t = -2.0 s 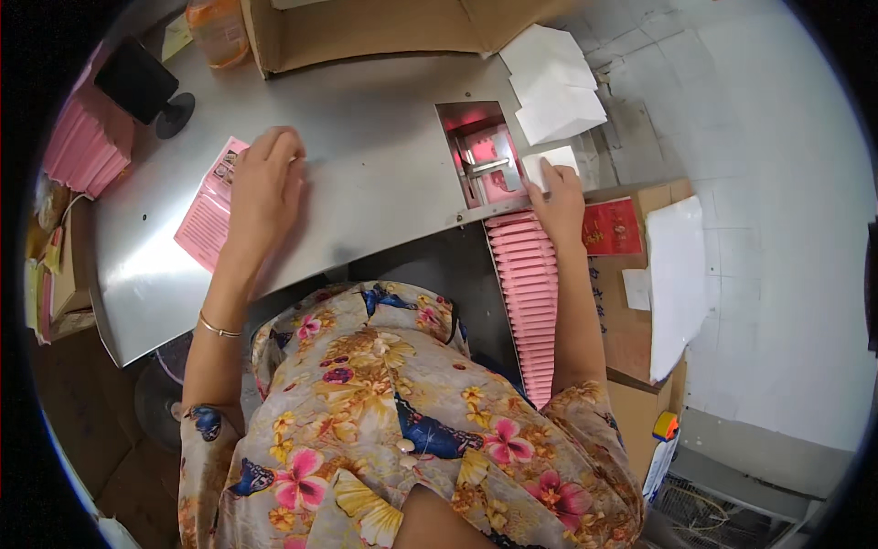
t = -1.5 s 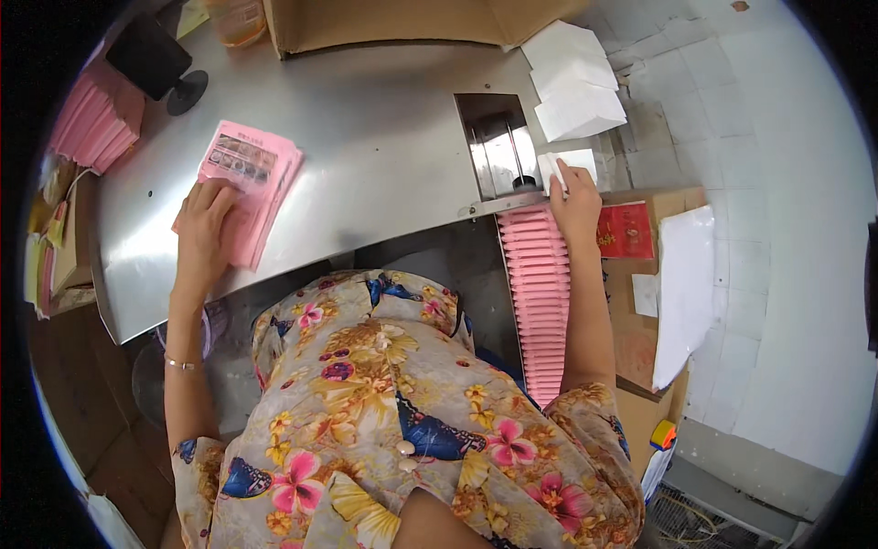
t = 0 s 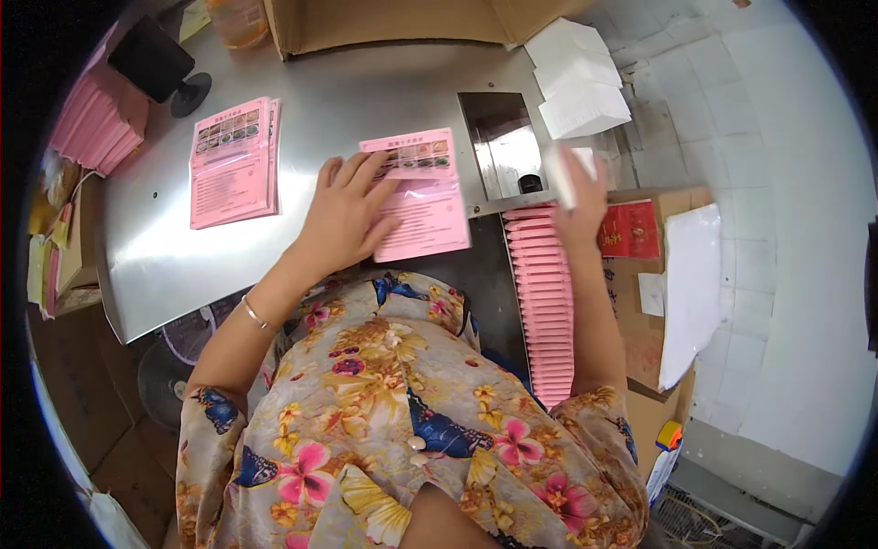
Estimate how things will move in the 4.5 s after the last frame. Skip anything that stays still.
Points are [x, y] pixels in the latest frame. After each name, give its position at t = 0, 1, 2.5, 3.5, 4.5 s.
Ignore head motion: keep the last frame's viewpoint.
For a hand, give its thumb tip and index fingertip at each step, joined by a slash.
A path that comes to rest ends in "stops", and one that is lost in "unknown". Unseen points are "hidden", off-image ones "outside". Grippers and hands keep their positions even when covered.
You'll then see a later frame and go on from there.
pink printed tissue sleeve: [416, 195] [433, 173] [394, 157] [417, 151] [417, 151]
folded white tissue bundle: [561, 176] [441, 201] hidden hidden hidden
folded white tissue bundle: hidden [576, 165] [540, 210] [489, 182] [493, 181]
left hand: [391, 218]/[394, 177] [420, 209]/[425, 157] [425, 193]/[426, 147] [448, 195]/[467, 182] [459, 170]/[475, 160]
right hand: [552, 180]/[553, 153] [447, 204]/[432, 181] [553, 205]/[557, 186] [591, 101]/[597, 90] [492, 155]/[540, 116]

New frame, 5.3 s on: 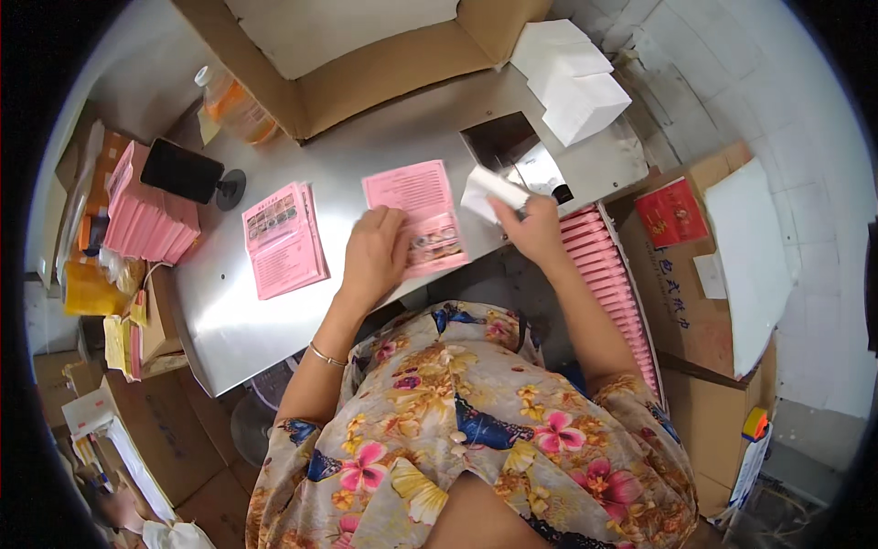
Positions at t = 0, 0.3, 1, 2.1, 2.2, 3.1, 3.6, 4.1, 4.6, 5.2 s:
pink printed tissue sleeve: [416, 220] [425, 210] [471, 175] [498, 166] [510, 158] hidden hidden hidden hidden hidden
pink printed tissue sleeve: [281, 240] [281, 240] [281, 240] [281, 240] [281, 240] [396, 211] [414, 229] stops
folded white tissue bundle: [494, 195] [434, 255] hidden hidden hidden hidden hidden hidden hidden hidden
stack of white tissues: [586, 108] [586, 108] [586, 108] [586, 108] [586, 108] [584, 113] [588, 145] [581, 146] stops
left hand: [401, 234]/[404, 220] [418, 260]/[422, 223] [427, 245]/[414, 199] [419, 243]/[416, 224] [417, 244]/[415, 226] [403, 234]/[402, 223] [435, 248]/[429, 243] [434, 248]/[430, 239] stops
right hand: [490, 202]/[493, 187] [454, 249]/[430, 236] [483, 180]/[477, 178] [502, 172]/[508, 172] [517, 167]/[518, 164] [586, 104]/[586, 95] [589, 143]/[594, 127] [591, 138]/[593, 124] stops

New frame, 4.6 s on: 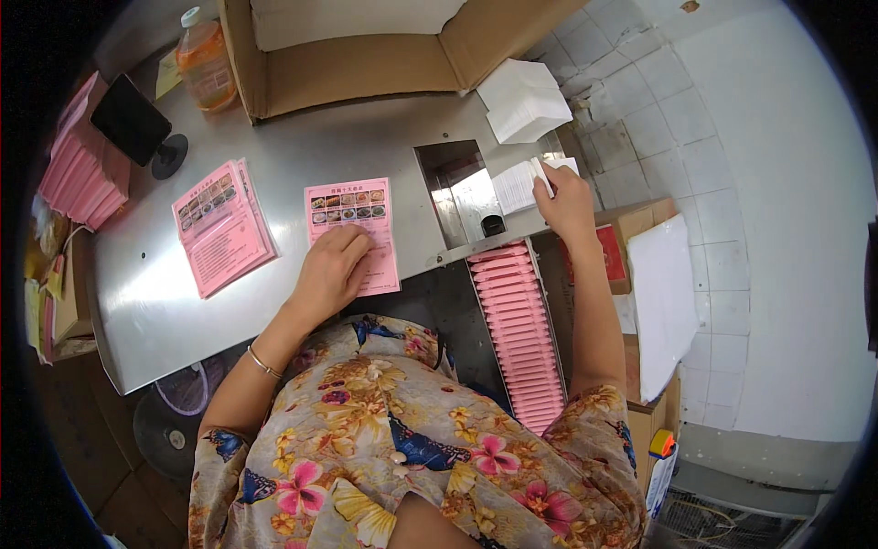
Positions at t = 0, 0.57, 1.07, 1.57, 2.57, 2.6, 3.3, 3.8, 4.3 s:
pink printed tissue sleeve: [351, 237] [352, 238] [354, 242] [358, 231] [351, 211] [351, 210] [370, 237] [384, 204] [450, 202]
folded white tissue bundle: [542, 176] [548, 176] [563, 170] [572, 183] hidden hidden hidden hidden hidden
left hand: [365, 262]/[367, 248] [367, 261]/[368, 248] [351, 263]/[355, 246] [344, 263]/[353, 225] [356, 238]/[347, 222] [361, 239]/[353, 220] [347, 266]/[350, 230] [398, 255]/[398, 196] [211, 241]/[207, 224]
right hand: [536, 178]/[539, 160] [540, 178]/[541, 164] [563, 184]/[565, 157] [555, 178]/[568, 153] [528, 177]/[530, 157] [533, 176]/[534, 158] [528, 195]/[520, 168] [387, 221]/[380, 208] [471, 217]/[459, 205]

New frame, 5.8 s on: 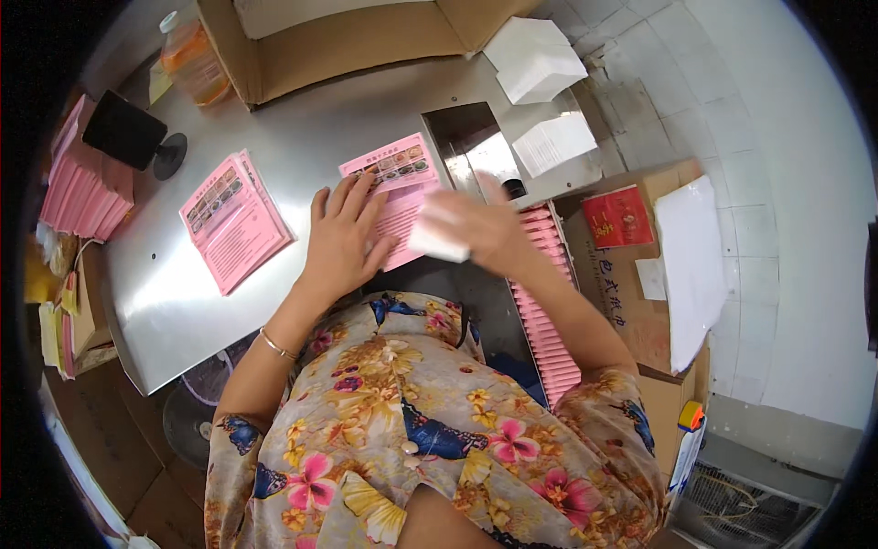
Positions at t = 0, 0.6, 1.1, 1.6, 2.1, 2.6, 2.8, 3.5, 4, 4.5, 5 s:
pink printed tissue sleeve: [395, 199] [399, 185] [396, 223] [394, 219] [405, 172] [469, 167] [490, 170] hidden hidden hidden hidden
pink printed tissue sleeve: [232, 224] [232, 224] [232, 224] [232, 224] [232, 224] [235, 211] [244, 216] [372, 200] [409, 184] [455, 187] [407, 178]
folded white tissue bundle: hidden hidden hidden hidden hidden hidden hidden [556, 149] [426, 213] hidden hidden
left hand: [390, 237]/[384, 192] [399, 221]/[389, 184] [404, 241]/[404, 214] [379, 244]/[381, 213] [420, 222]/[426, 160] [248, 225]/[240, 196] [264, 228]/[260, 220] [358, 233]/[365, 193] [408, 228]/[407, 174] [399, 214]/[381, 166] [393, 203]/[392, 175]
right hand: [461, 222]/[442, 202] [505, 166]/[500, 148] [549, 155]/[553, 138] [569, 150]/[570, 128] [409, 190]/[401, 171] [490, 182]/[482, 170] [551, 154]/[554, 137] [559, 157]/[556, 136] [440, 212]/[413, 200] [453, 195]/[446, 177] [417, 208]/[406, 188]

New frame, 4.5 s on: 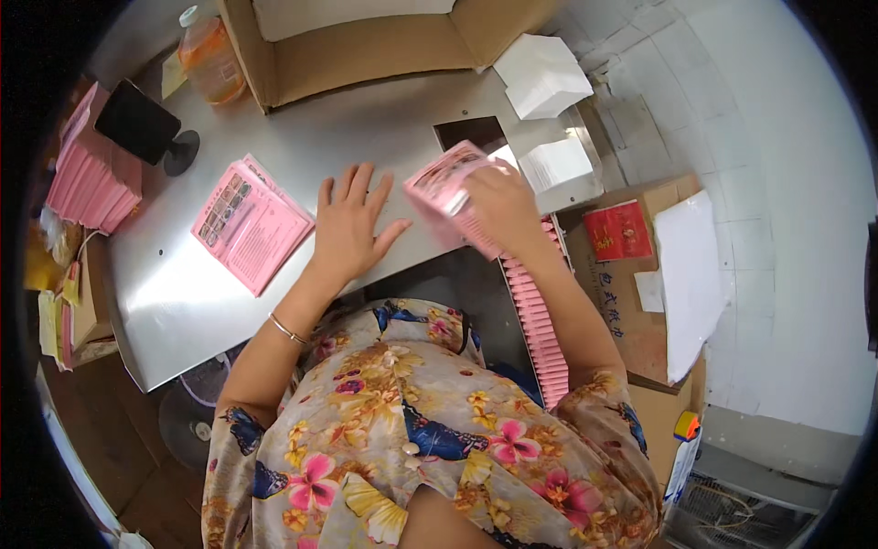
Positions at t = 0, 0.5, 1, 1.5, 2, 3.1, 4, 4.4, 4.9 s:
pink printed tissue sleeve: [458, 196] [413, 187] [403, 189] [409, 208] [406, 216] [402, 177] [500, 175] [500, 175] hidden
left hand: [403, 222]/[386, 175] [398, 211]/[398, 184] [402, 210]/[397, 201] [404, 229]/[403, 212] [391, 243]/[396, 211] [393, 261]/[391, 198] [362, 268]/[364, 240] stops
right hand: [456, 204]/[449, 187] [421, 217]/[411, 197] [550, 172]/[553, 158] [546, 171]/[549, 157] [551, 172]/[555, 150] [403, 223]/[400, 187] [447, 197]/[455, 168] [445, 234]/[441, 208] [564, 210]/[565, 192]

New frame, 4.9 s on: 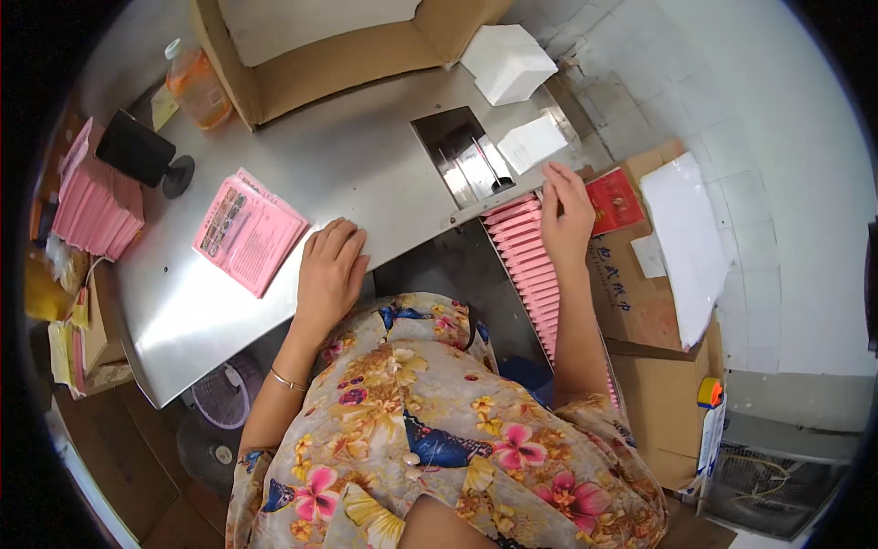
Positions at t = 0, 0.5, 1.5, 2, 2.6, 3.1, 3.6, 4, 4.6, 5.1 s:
pink printed tissue sleeve: [247, 235] [247, 235] [248, 224] [371, 203] [379, 198] [384, 196] [369, 190] [368, 221] [391, 195] [393, 186]
folded white tissue bundle: hidden hidden [466, 170] [456, 184] [414, 219] [387, 199] hidden hidden hidden hidden
folded white tissue bundle: hidden hidden hidden hidden hidden hidden hidden [507, 158] [455, 187] [420, 224]
left hand: [362, 258]/[362, 234] [360, 257]/[360, 233] [258, 241]/[256, 239] [360, 239]/[371, 209] [372, 231]/[369, 192] [390, 237]/[379, 177] [361, 210]/[357, 185] [378, 227]/[380, 210] [392, 232]/[384, 194] [407, 228]/[417, 204]
right hand: [548, 184]/[545, 166] [525, 151]/[526, 142] [476, 182]/[468, 146] [455, 195]/[454, 165] [421, 219]/[405, 195] [386, 203]/[374, 189] [474, 171]/[469, 150] [517, 161]/[518, 149] [473, 183]/[459, 154] [438, 231]/[422, 202]

